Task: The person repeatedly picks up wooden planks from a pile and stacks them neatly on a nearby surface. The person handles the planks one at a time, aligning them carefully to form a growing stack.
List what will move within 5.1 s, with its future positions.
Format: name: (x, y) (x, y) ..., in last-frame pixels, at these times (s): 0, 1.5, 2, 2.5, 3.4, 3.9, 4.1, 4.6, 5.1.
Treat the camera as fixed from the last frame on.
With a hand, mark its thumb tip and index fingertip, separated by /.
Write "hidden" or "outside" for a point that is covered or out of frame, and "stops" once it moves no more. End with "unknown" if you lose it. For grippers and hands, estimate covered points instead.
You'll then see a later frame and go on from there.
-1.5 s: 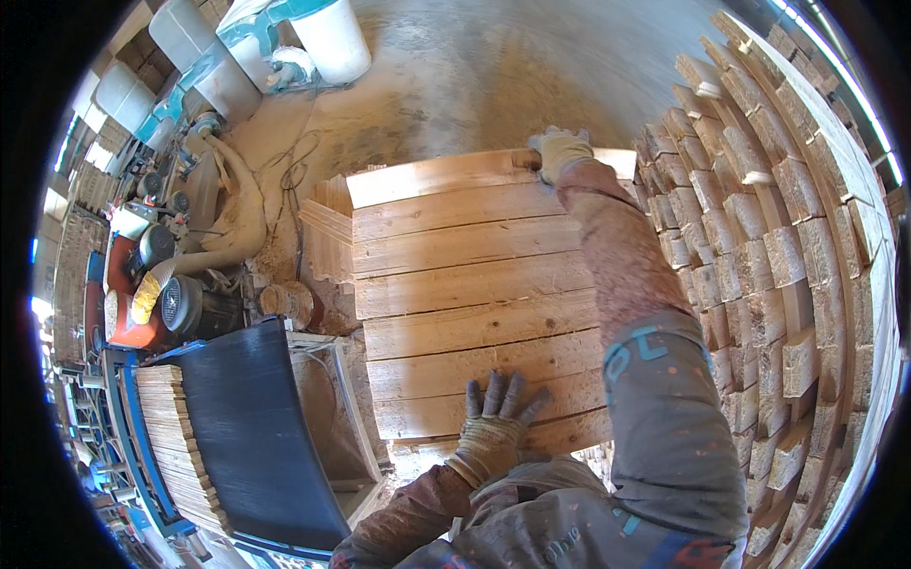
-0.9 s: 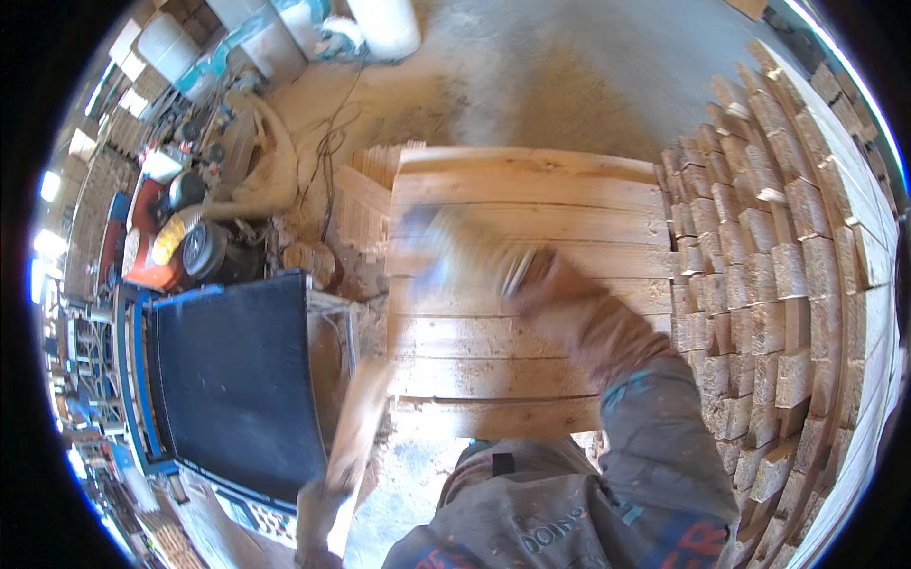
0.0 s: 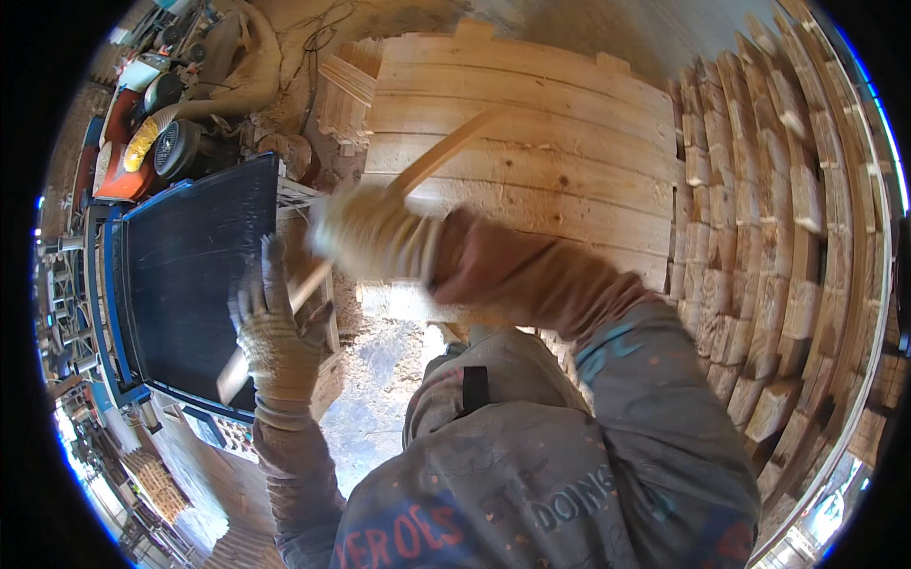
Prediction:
bundle of wooden planks: (527, 60) (555, 63) (506, 35) (526, 76) (501, 65) (509, 146) (508, 154) (539, 30) (705, 28)
bunch of wooden planks: (363, 220) (501, 257) (506, 205) (510, 207) (522, 190) (524, 210) (522, 212) (529, 205) (467, 177)
left hand: (323, 299)/(283, 242) (526, 274)/(551, 232) (521, 214)/(543, 184) (539, 247)/(548, 195) (533, 225)/(546, 167) (536, 247)/(551, 187) (537, 250)/(557, 187) (539, 234)/(549, 164) (495, 189)/(439, 147)
right hand: (344, 251)/(349, 241) (601, 152)/(615, 94) (527, 40)/(520, 5) (538, 71)/(540, 54) (534, 54)/(513, 47) (537, 127)/(494, 116) (536, 137)/(485, 127) (551, 16)/outside outside

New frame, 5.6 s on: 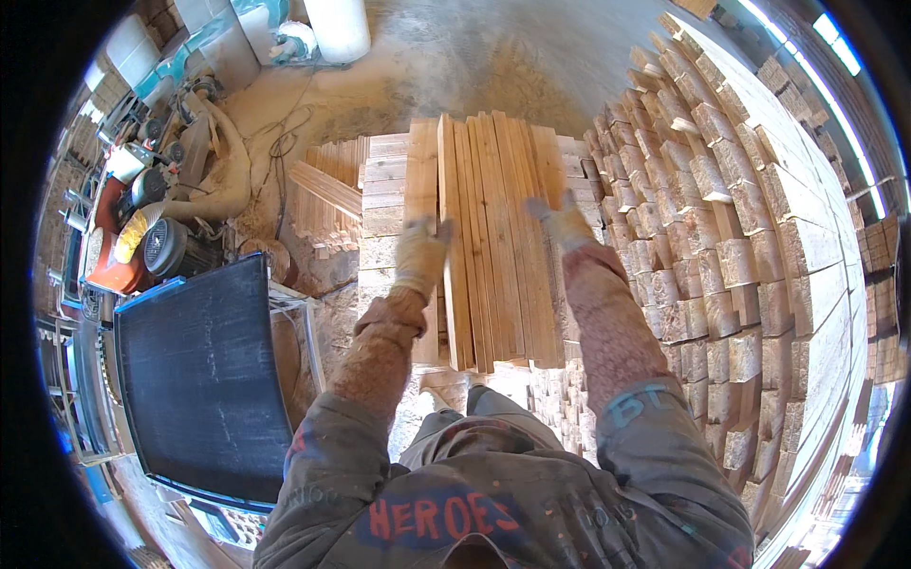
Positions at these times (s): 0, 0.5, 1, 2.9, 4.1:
bundle of wooden planks: (505, 239) (489, 234) (478, 251) (246, 469) (246, 469)
bunch of wooden planks: (463, 242) (449, 243) (444, 252) hidden hidden
bundle of pale wooden planks: hidden hidden hidden (412, 168) (433, 129)
small bunch of wooden planks: hidden hidden hidden (442, 335) (454, 297)
left hand: (460, 225)/(424, 214) (452, 246)/(421, 236) (458, 248)/(414, 236) (315, 364)/(300, 353) (480, 325)/(490, 297)
right hand: (530, 207)/(572, 195) (552, 248)/(555, 246) (553, 249)/(544, 254) (333, 357)/(320, 330) (428, 121)/(453, 123)

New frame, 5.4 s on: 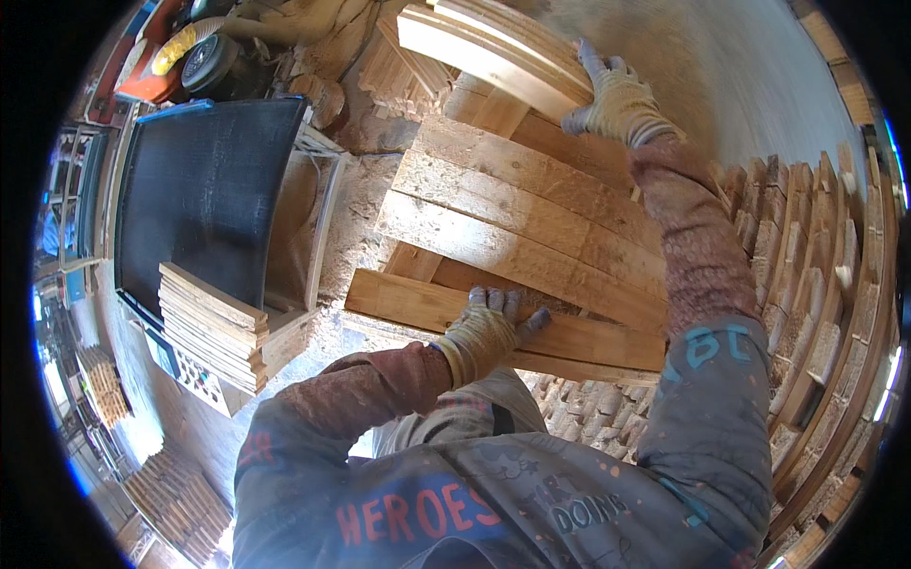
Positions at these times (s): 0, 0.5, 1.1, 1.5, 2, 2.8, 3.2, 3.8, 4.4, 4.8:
bundle of pale wooden planks: (534, 71) (593, 116) (593, 116) (593, 116) (593, 116) (593, 116) (593, 116) (593, 116) (593, 116) (569, 102)
small bunch of wooden planks: (505, 324) (480, 347) (483, 412) (267, 400) (287, 219) (468, 228) (472, 222) (482, 227) (462, 235) (478, 222)
bunch of rough wooden planks: (527, 213) (540, 192) (556, 217) (504, 270) (498, 186) (501, 164) (534, 191) (535, 186) (514, 213) (535, 204)
left hand: (509, 335)/(548, 309) (489, 383)/(545, 335) (409, 439)/(448, 380) (241, 448)/(255, 394) (290, 237)/(291, 208) (441, 204)/(457, 189) (508, 223)/(484, 198) (477, 242)/(447, 218) (508, 249)/(468, 249) (524, 234)/(463, 227)
right hand: (567, 140)/(576, 54) (540, 189)/(567, 149) (532, 233)/(539, 190) (510, 299)/(512, 230) (512, 225)/(543, 124) (479, 255)/(517, 165) (561, 193)/(546, 178) (550, 175)/(547, 180) (529, 191)/(533, 187) (591, 115)/(630, 96)

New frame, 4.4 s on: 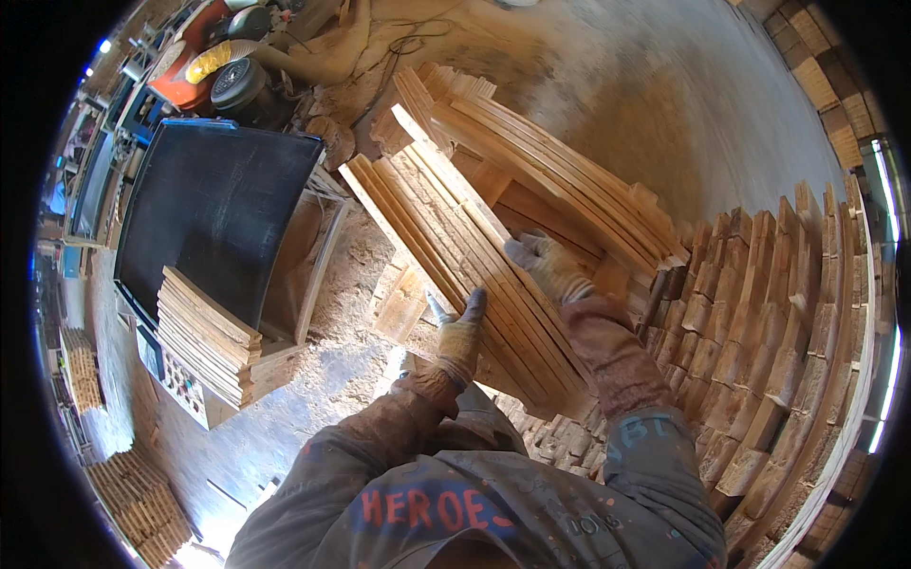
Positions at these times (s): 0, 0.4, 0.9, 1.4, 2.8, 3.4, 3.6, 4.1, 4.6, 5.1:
bundle of pale wooden planks: (569, 174) (549, 167) (511, 228) (256, 237) (213, 263) stops
small bunch of wooden planks: (448, 277) (465, 268) (469, 260) (246, 280) hidden hidden hidden hidden hidden hidden
bunch of rough wooden planks: (495, 263) (514, 256) (495, 242) (258, 255) hidden hidden hidden hidden hidden hidden
wooden spacer planks: (403, 302) (403, 302) (403, 302) (403, 302) (403, 302) (488, 263) (480, 263) (267, 217) (229, 278) (191, 305)
wooden spacer planks: (600, 304) (600, 304) (600, 304) (600, 304) (600, 304) (499, 276) (492, 273) (270, 221) (230, 282) (190, 302)
bunch of flat wooden planks: hidden hidden hidden hidden (503, 339) (503, 339) (489, 337) (495, 303) (509, 267) (529, 263)
left hand: (487, 294)/(453, 294) (502, 281)/(450, 274) (502, 296)/(431, 271) (253, 283)/(239, 269) (420, 283)/(398, 229) (483, 306)/(462, 249) (480, 299)/(462, 249) (256, 245)/(264, 216) (223, 295)/(231, 287) (195, 297)/(193, 312)
right hand: (509, 244)/(514, 241) (567, 179)/(606, 162) (565, 258)/(571, 238) (279, 214)/(306, 206) (547, 317)/(608, 312) (450, 355)/(476, 315) (469, 378)/(479, 336) (489, 348)/(486, 311) (508, 322)/(520, 273) (519, 312)/(530, 251)

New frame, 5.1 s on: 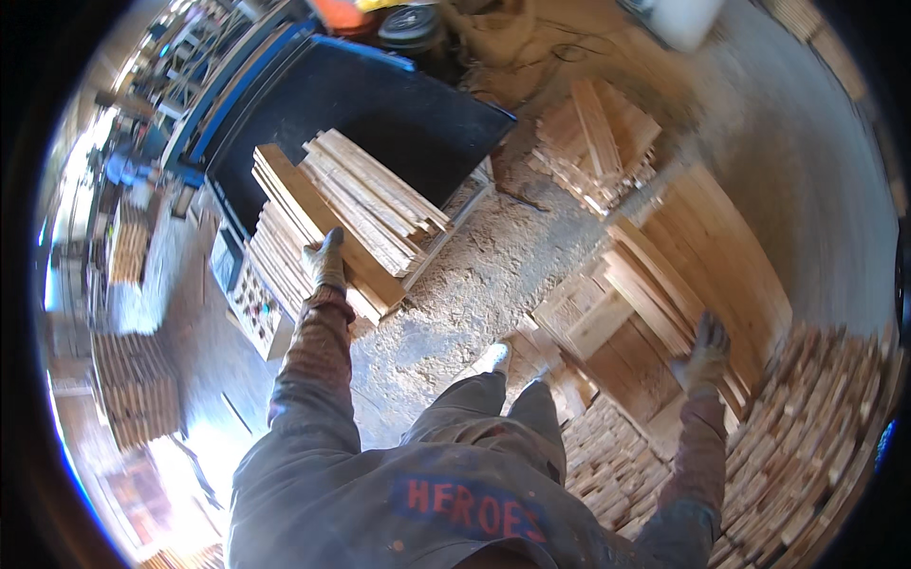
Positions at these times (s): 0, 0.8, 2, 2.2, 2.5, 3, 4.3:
bunch of flat wooden planks: (676, 313) (476, 137) (408, 119) (415, 142) (394, 153) stops
left hand: (338, 228)/(325, 243) (362, 249)/(335, 260) (380, 245)/(345, 242) (384, 241)/(350, 236) (357, 248)/(327, 246) (665, 348)/(664, 349) (717, 253)/(684, 237)
right hand: (675, 358)/(708, 309) (437, 144)/(451, 98) (423, 156)/(447, 124) (427, 165)/(450, 135) (431, 169)/(447, 132) (750, 230)/(768, 233) (748, 272)/(736, 239)

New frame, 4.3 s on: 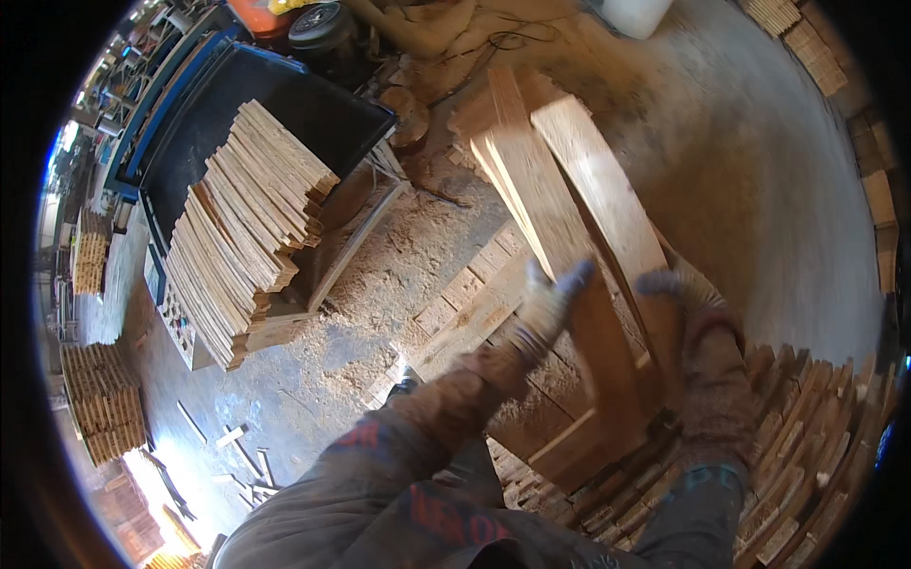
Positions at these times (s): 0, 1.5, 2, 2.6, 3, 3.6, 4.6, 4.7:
bundle of wooden planks: (598, 263) (312, 126) (315, 128) (217, 73) stops
pair of wooden planks: (449, 335) (449, 335) (449, 335) (449, 335) (449, 335) (449, 335) (526, 276) (550, 316)
pair of wooden planks: hidden hidden hidden hidden hidden hidden (613, 367) (585, 356)
left hand: (588, 260)/(554, 238) (290, 163)/(265, 150) (302, 163)/(275, 147) (183, 324)/(175, 328) (188, 326)/(185, 324) (332, 408)/(335, 412) (527, 311)/(520, 259) (558, 341)/(556, 308)
right hand: (641, 283)/(633, 236) (305, 124)/(338, 108) (316, 115)/(344, 96) (465, 172)/(483, 151) (422, 232)/(435, 207) (576, 304)/(586, 291) (588, 374)/(624, 379) (574, 376)/(592, 361)

